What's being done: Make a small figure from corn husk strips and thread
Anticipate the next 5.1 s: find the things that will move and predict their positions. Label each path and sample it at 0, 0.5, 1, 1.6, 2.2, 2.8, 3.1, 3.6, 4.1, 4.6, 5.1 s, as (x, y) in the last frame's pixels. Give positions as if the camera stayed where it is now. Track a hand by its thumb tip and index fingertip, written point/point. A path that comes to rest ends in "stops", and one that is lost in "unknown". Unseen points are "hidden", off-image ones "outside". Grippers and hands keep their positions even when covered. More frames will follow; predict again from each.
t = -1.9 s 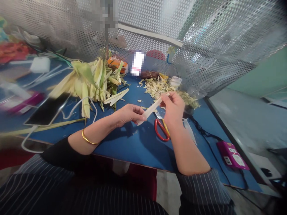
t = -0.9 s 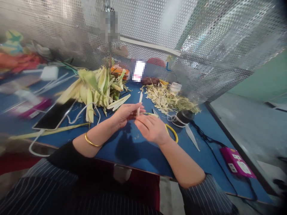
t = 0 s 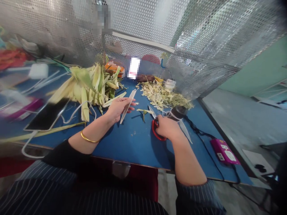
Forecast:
pale corn husk strip: (128, 106) (131, 99) (131, 97) (134, 102) (130, 106) (134, 117) (136, 118) (144, 112) (148, 109) (141, 101) (138, 97)
red and yellow scissors: (156, 123) (160, 110) (155, 116) (154, 117) (158, 116) (168, 124) stops
left hand: (133, 99)/(135, 101) (133, 99)/(134, 101) (132, 98)/(133, 100) (136, 102)/(137, 104) (136, 103)/(136, 104) (141, 107)/(136, 108) (141, 109)/(135, 110) (145, 111)/(142, 113) (146, 117)/(147, 118) (142, 111)/(140, 113) (143, 110)/(140, 112)
right hand: (161, 128)/(160, 122) (158, 114)/(158, 106) (149, 123)/(151, 110) (148, 120)/(149, 112) (158, 116)/(161, 110) (140, 115)/(146, 112) (134, 115)/(139, 118) (144, 110)/(143, 114) (150, 107)/(148, 109) (147, 112)/(143, 108) (141, 115)/(139, 115)

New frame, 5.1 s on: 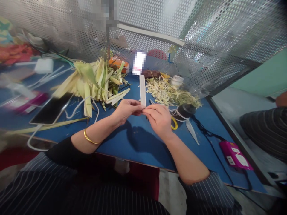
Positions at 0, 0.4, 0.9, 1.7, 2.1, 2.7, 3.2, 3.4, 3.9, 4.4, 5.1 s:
pale corn husk strip: (143, 93) (144, 92) (148, 94) (148, 92) (149, 92) (150, 92) (144, 91) (144, 92) (145, 93) (148, 92) (144, 93)
right hand: (145, 113)/(142, 112) (147, 110)/(148, 112) (146, 111)/(151, 106) (147, 111)/(146, 111) (149, 109)/(149, 112) (149, 110)/(153, 106) (150, 109)/(151, 104) (149, 110)/(146, 110) (150, 110)/(148, 110) stops

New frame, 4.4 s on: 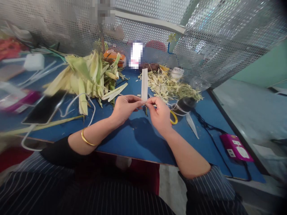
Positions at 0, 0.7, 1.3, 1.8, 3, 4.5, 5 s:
pale corn husk strip: (145, 85) (141, 87) (139, 90) (141, 89) (142, 88) (143, 88) (144, 90)
right hand: (148, 103)/(147, 105) (148, 104)/(148, 105) (146, 105)/(144, 104) (146, 104)/(145, 106) (147, 104)/(146, 105) (151, 102)/(150, 99) (149, 103)/(147, 104)

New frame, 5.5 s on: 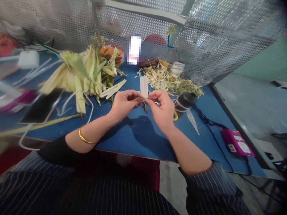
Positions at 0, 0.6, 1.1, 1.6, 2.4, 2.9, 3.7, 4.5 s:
right hand: (148, 99)/(150, 96) (148, 100)/(146, 99) (148, 100)/(147, 101) (149, 99)/(152, 95) (147, 100)/(145, 100) (148, 99)/(148, 101) (148, 100)/(146, 102) (148, 99)/(151, 91)

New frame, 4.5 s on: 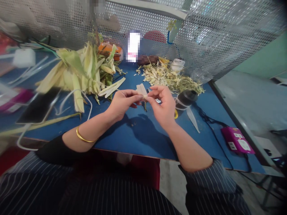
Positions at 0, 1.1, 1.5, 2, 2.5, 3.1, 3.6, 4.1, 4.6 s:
pale corn husk strip: (142, 91) (145, 94) (141, 93) (144, 95) (145, 96) stops
right hand: (148, 97)/(151, 89) (149, 97)/(150, 97) (147, 97)/(146, 99) (148, 97)/(149, 96) (148, 97)/(148, 99) (147, 98)/(145, 98) (149, 97)/(147, 97) (148, 96)/(147, 89) (145, 99)/(145, 101)

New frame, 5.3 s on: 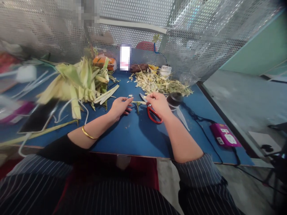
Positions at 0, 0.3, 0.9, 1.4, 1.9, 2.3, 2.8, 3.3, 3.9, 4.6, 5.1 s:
small yellow-green husk figure: (138, 105) (134, 98) (130, 102) (132, 102) (133, 103) (132, 102) (131, 105) (133, 105) (129, 101) (134, 107) (133, 103)
left hand: (135, 97)/(132, 101) (131, 98)/(132, 102) (136, 102)/(136, 104) (135, 102)/(135, 103) (137, 105)/(139, 105) (135, 102)/(135, 104) (135, 103)/(136, 107) (137, 104)/(138, 107) (134, 103)/(134, 106) (136, 109)/(134, 113) (138, 105)/(138, 103)
right hand: (145, 98)/(146, 100) (137, 101)/(138, 103) (138, 99)/(138, 99) (139, 99)/(140, 98) (138, 99)/(139, 99) (146, 95)/(147, 95) (137, 105)/(136, 106) (137, 104)/(138, 105) (136, 106)/(133, 108) (135, 106)/(135, 102) (138, 101)/(139, 101)

